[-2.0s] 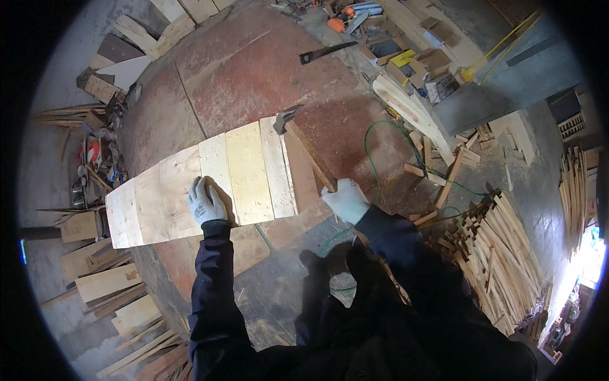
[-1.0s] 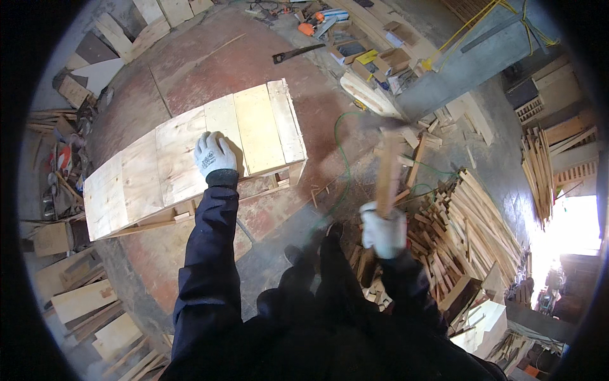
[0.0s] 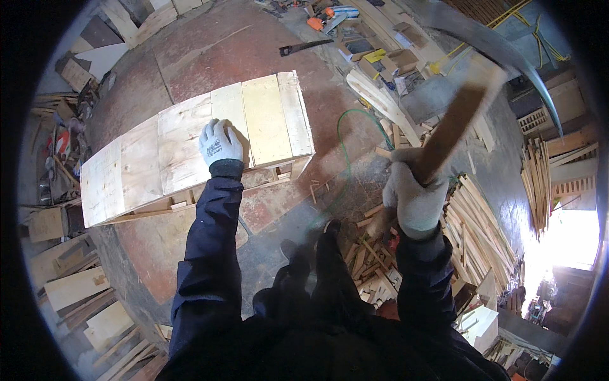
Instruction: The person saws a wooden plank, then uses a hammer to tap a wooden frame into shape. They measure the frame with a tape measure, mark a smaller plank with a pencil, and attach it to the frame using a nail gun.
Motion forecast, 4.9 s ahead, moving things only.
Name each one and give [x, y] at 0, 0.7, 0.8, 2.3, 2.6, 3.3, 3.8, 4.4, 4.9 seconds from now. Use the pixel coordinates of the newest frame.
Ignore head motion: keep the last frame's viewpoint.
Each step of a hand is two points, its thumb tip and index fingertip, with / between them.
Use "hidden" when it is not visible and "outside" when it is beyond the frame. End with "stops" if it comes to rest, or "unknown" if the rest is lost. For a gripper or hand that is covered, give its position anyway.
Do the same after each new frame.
wooden-handled claw hammer: [447, 133] [380, 154] [394, 142] [449, 296] [468, 332] outside outside hidden hidden
plywood-clad wooden box frame: [195, 150] [197, 151] [198, 150] [236, 145] [255, 147] [197, 153] stops
left hand: [230, 129]/[225, 122] [230, 128]/[226, 122] [231, 128]/[227, 122] [264, 124]/[255, 118] [299, 134]/[293, 124] [307, 161]/[309, 151] [331, 260]/[335, 253] [284, 314]/[285, 311] outside/[323, 380]
right hand: [384, 181]/[381, 180] [359, 189]/[361, 195] [364, 183]/[366, 190] [436, 301]/[435, 305] [462, 329]/[459, 334] outside outside outside outside

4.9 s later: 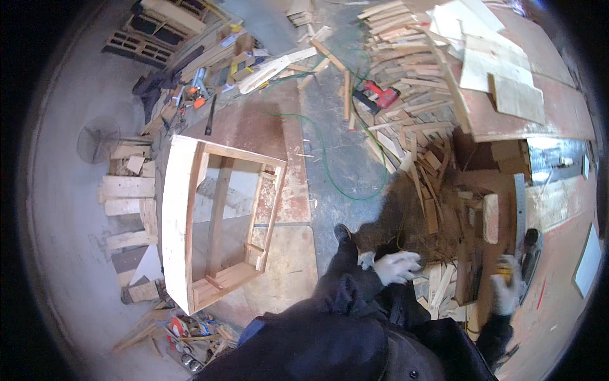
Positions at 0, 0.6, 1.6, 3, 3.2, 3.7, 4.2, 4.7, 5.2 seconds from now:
yellow tape measure: [503, 272] [308, 266] [323, 260] [165, 186] [172, 165] [194, 129] [192, 130] [197, 129] [198, 128]
left hand: [409, 261]/[416, 259] [325, 244]/[340, 244] [231, 258]/[235, 256] [192, 284]/[193, 280] [198, 285]/[200, 285] [198, 285]/[203, 287] [199, 285]/[203, 289] [195, 281]/[198, 284] [193, 279]/[195, 281]
right hand: [495, 283]/[505, 266] [324, 271]/[327, 241] [347, 266]/[344, 244] [178, 184]/[168, 184] [183, 165]/[180, 162] [203, 130]/[197, 130] stops

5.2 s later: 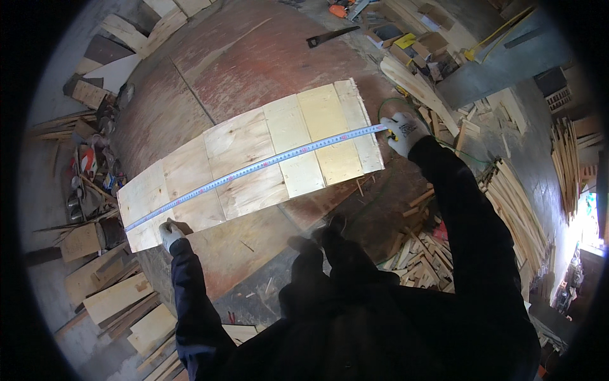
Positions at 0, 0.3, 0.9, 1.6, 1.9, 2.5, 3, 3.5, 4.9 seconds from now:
plywood-clad wooden box frame: [249, 162] [249, 162] [249, 162] [249, 162] [249, 162] [254, 165] [256, 176] [277, 235] [288, 245]
yellow tape measure: [391, 130] [390, 131] [390, 133] [393, 140] [394, 195] [391, 295] [386, 292] [395, 312] [363, 331]
left hand: [170, 222]/[170, 224] [169, 220]/[170, 223] [169, 221]/[169, 224] [169, 224]/[169, 226] [175, 215]/[172, 214] [200, 136]/[195, 137] [204, 156]/[192, 149] [238, 258]/[221, 238] [335, 285]/[338, 281]
right hand: [392, 137]/[385, 121] [391, 138]/[386, 120] [392, 141]/[387, 126] [392, 144]/[386, 132] [390, 206]/[386, 198] [385, 303]/[384, 289] [383, 298]/[384, 286] [395, 312]/[391, 302] [355, 337]/[355, 323]

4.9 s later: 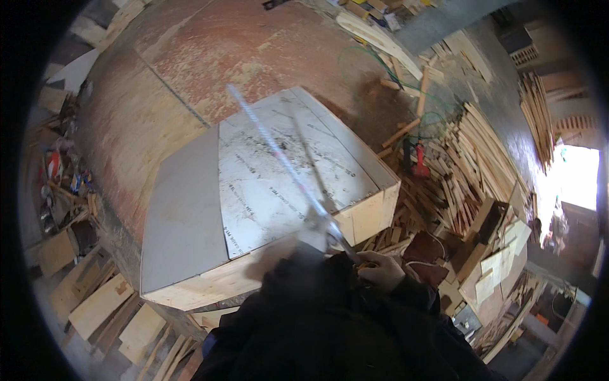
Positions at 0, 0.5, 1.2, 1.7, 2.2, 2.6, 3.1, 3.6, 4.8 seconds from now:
plywood-clad wooden box frame: [262, 195] [275, 196] [259, 194] [260, 194] [262, 195] [269, 200] stops
yellow tape measure: [366, 267] [388, 296] [403, 234] [392, 246] [377, 271] [371, 268] [370, 262] [370, 264] [371, 267]
left hand: [323, 216]/[326, 213] [228, 146]/[236, 149] [321, 220]/[321, 213] stops
right hand: [359, 275]/[355, 260] [386, 301]/[376, 287] [396, 214]/[392, 216] [383, 229]/[378, 230] [372, 260]/[367, 256] [366, 263]/[359, 261] [363, 262]/[360, 262] [361, 268]/[359, 259] [362, 273]/[363, 260]

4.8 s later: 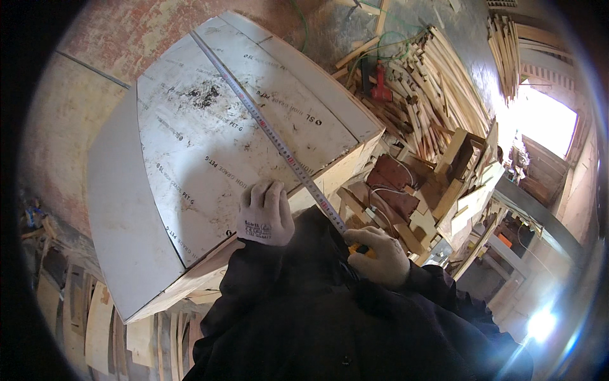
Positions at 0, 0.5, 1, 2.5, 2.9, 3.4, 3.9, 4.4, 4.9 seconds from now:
plywood-clad wooden box frame: [209, 162] [212, 153] [193, 146] [224, 147] [223, 146] [224, 149] [223, 149] [241, 159] [283, 162]
yellow tape measure: [360, 248] [360, 221] [395, 174] [465, 162] [464, 169] [458, 170] [449, 169] [473, 214] [450, 224]
left hand: [281, 193]/[280, 185] [280, 195]/[279, 186] [283, 196]/[281, 188] [279, 194]/[277, 184] [278, 194]/[277, 184] [278, 194]/[277, 184] [277, 193]/[277, 184] [272, 186]/[273, 179] [232, 145]/[215, 136]
right hand: [351, 259]/[346, 236] [358, 246]/[354, 225] [397, 197]/[390, 187] [420, 192]/[418, 178] [419, 194]/[417, 183] [417, 195]/[415, 183] [417, 196]/[413, 181] [421, 208]/[413, 193] [387, 245]/[379, 240]

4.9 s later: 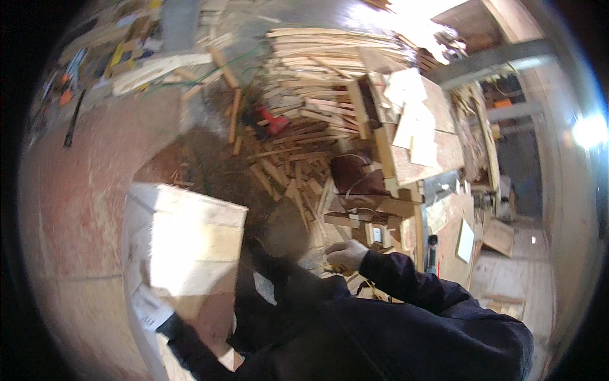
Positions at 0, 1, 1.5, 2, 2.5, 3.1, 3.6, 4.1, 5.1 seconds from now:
plywood-clad wooden box frame: [186, 271] [97, 259] [88, 257] [78, 269] [69, 288] [64, 295] [54, 268] [71, 303] [85, 309]
yellow tape measure: [336, 202] [415, 173] [417, 173] [417, 173] [417, 173] hidden hidden hidden hidden
left hand: [146, 287]/[139, 287] [49, 245]/[45, 250] [51, 242]/[46, 240] [64, 246]/[56, 243] [67, 239]/[57, 239] [65, 242]/[55, 240] [66, 251]/[55, 244] [63, 259]/[53, 254] [122, 238]/[120, 234]
right hand: [329, 258]/[326, 257] [417, 176]/[419, 171] [410, 185]/[413, 183] [375, 169]/[377, 169] [223, 162]/[223, 159] [84, 212]/[88, 212] [51, 126]/[54, 129] [50, 174]/[59, 169] [70, 169]/[66, 171]

